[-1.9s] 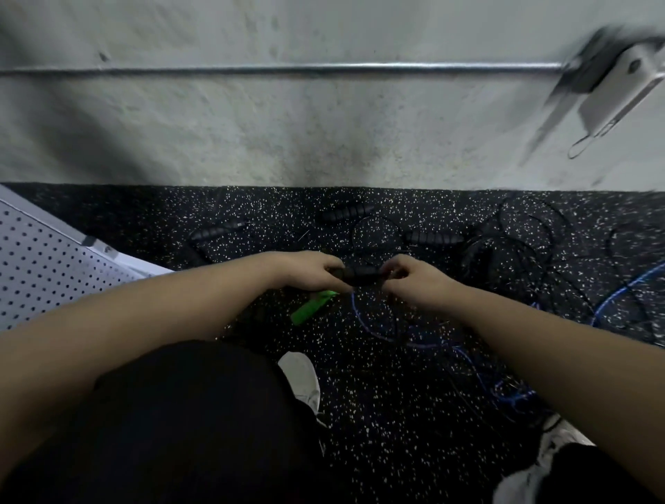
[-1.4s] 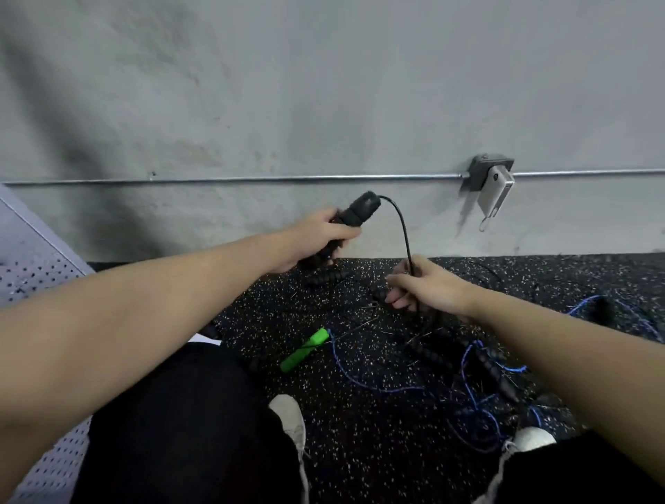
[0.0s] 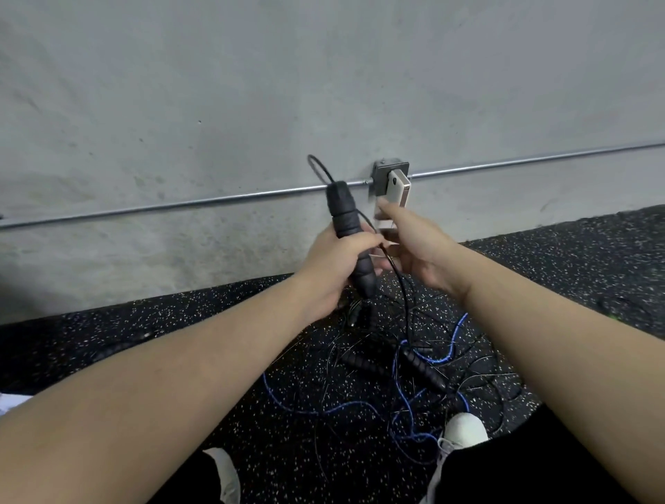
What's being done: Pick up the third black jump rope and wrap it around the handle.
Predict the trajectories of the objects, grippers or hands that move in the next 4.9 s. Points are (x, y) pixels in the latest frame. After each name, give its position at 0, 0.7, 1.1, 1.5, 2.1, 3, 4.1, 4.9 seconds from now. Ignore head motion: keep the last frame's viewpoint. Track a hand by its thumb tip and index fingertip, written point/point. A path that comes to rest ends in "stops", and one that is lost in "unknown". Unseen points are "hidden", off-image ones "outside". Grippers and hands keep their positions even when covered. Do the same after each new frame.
black jump rope with foam handles: (350, 234) (266, 246) (308, 237) (270, 226) (298, 238) (247, 240) (252, 239) (366, 261)
left hand: (381, 240)/(370, 233) (290, 235)/(283, 238) (331, 239)/(325, 244) (285, 231)/(282, 227) (327, 236)/(321, 234) (269, 251)/(265, 244) (275, 246)/(265, 241) (396, 266)/(389, 265)
right hand: (375, 203)/(371, 220) (340, 246)/(353, 253) (337, 230)/(348, 237) (380, 251)/(383, 257) (360, 241)/(363, 250) (389, 245)/(401, 255) (409, 248)/(410, 255) (383, 248)/(396, 269)

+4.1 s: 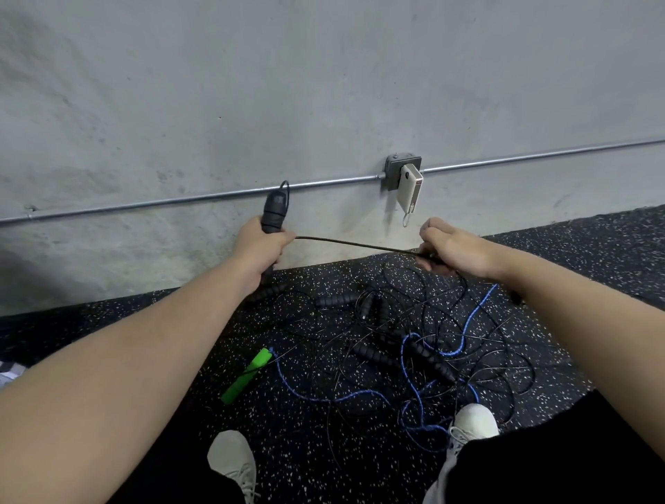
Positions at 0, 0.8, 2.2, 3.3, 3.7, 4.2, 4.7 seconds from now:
black jump rope with foam handles: (271, 228) (380, 249) (368, 233) (424, 258) (381, 236) (451, 269) (394, 250)
left hand: (293, 235)/(284, 230) (409, 253)/(402, 253) (393, 241)/(388, 237) (456, 264)/(449, 262) (404, 239)/(397, 239) (478, 280)/(475, 273) (411, 258)/(406, 252)
right hand: (422, 237)/(423, 244) (397, 236)/(410, 256) (414, 235)/(424, 261) (462, 249)/(454, 264) (495, 280)/(486, 301) (484, 288)/(477, 303) (540, 308)/(533, 317)

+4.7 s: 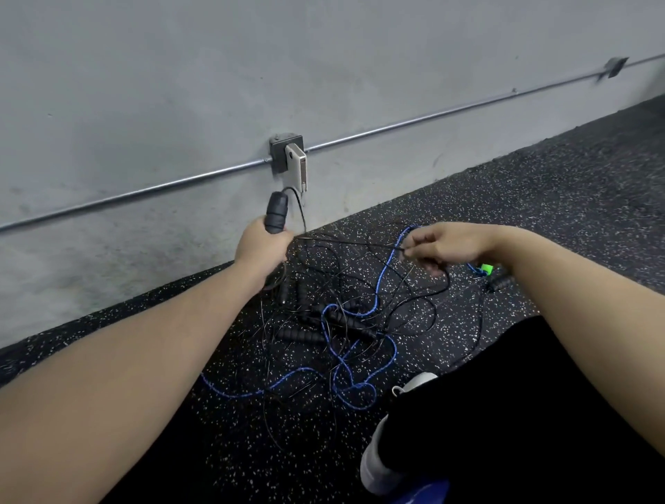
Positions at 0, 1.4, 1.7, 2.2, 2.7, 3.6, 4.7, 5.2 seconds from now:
black jump rope with foam handles: (274, 228) (354, 252) (355, 245) (305, 229) (374, 263) (310, 215) (247, 210) (228, 249)
left hand: (295, 232)/(289, 228) (383, 256)/(379, 249) (382, 249)/(379, 239) (327, 215)/(325, 215) (403, 269)/(398, 261) (343, 212)/(331, 206) (280, 200)/(267, 193) (256, 246)/(249, 240)
right hand: (406, 252)/(401, 261) (384, 210)/(383, 212) (391, 199)/(383, 213) (399, 254)/(394, 265) (410, 194)/(400, 198) (370, 223)/(368, 231) (289, 252)/(285, 261) (254, 176)/(246, 186)

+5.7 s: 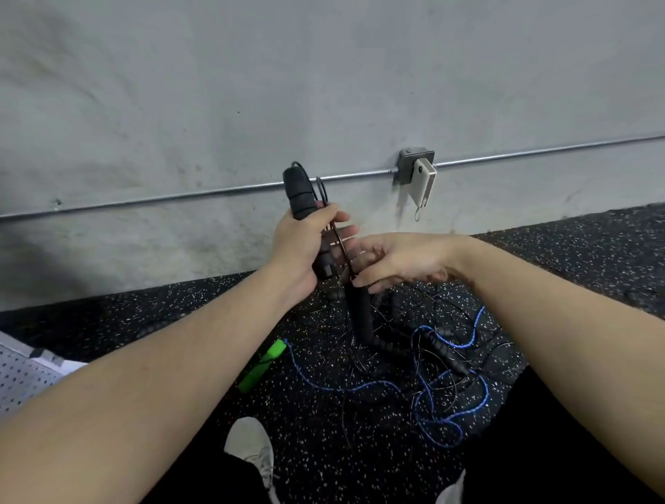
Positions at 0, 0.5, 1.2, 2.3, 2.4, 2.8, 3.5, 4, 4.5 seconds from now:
black jump rope with foam handles: (311, 220) (335, 258) (348, 266) (365, 247) (367, 245) (366, 233) (308, 209) (311, 217) (308, 201)
left hand: (338, 208)/(330, 208) (356, 233)/(352, 220) (372, 267)/(372, 252) (358, 223)/(387, 261) (354, 235)/(384, 259) (361, 240)/(368, 226) (305, 206)/(316, 202) (322, 210)/(320, 209) (319, 209)/(316, 203)
right hand: (354, 283)/(336, 264) (350, 215)/(349, 201) (366, 190)/(363, 199) (386, 176)/(411, 202) (389, 174)/(413, 199) (400, 170)/(407, 199) (351, 204)/(340, 197) (337, 241)/(318, 225) (347, 222)/(339, 229)

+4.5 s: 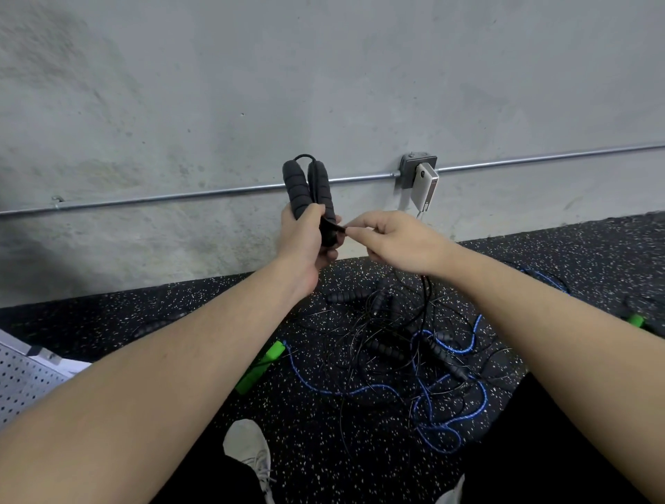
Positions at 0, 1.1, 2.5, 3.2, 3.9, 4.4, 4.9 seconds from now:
black jump rope with foam handles: (313, 204) (370, 182) (389, 290) (371, 216) (376, 209) (360, 202) (345, 190)
left hand: (323, 212)/(320, 206) (364, 200)/(360, 197) (381, 284)/(369, 261) (376, 242)/(378, 212) (371, 218)/(362, 219) (343, 215)/(344, 215) (330, 205)/(329, 210)
right hand: (351, 225)/(343, 233) (429, 241)/(429, 261) (369, 259)/(375, 266) (373, 235)/(383, 249) (366, 228)/(372, 238) (359, 218)/(364, 238) (368, 234)/(370, 257)

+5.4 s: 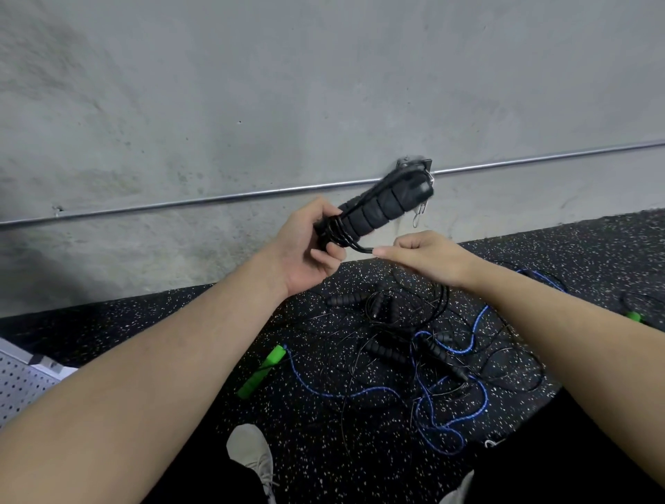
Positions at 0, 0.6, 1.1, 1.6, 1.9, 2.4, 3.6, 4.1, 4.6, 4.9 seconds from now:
black jump rope with foam handles: (372, 210) (401, 310) (394, 293) (368, 239) (381, 214) (379, 210) (361, 196) (405, 297) (396, 301) (386, 280)
left hand: (346, 222)/(353, 225) (379, 294)/(385, 264) (377, 286)/(380, 273) (356, 243)/(354, 237) (356, 223)/(358, 230) (357, 201)/(359, 220) (344, 194)/(357, 212) (391, 291)/(377, 272) (397, 308)/(382, 271) (391, 286)/(380, 262)
right hand: (372, 252)/(403, 264) (380, 275)/(393, 272) (374, 249)/(376, 265) (375, 235)/(392, 266) (379, 227)/(374, 245) (372, 227)/(382, 246) (401, 241)/(391, 252) (398, 271)/(402, 272) (381, 269)/(389, 270) (384, 239)/(388, 248)

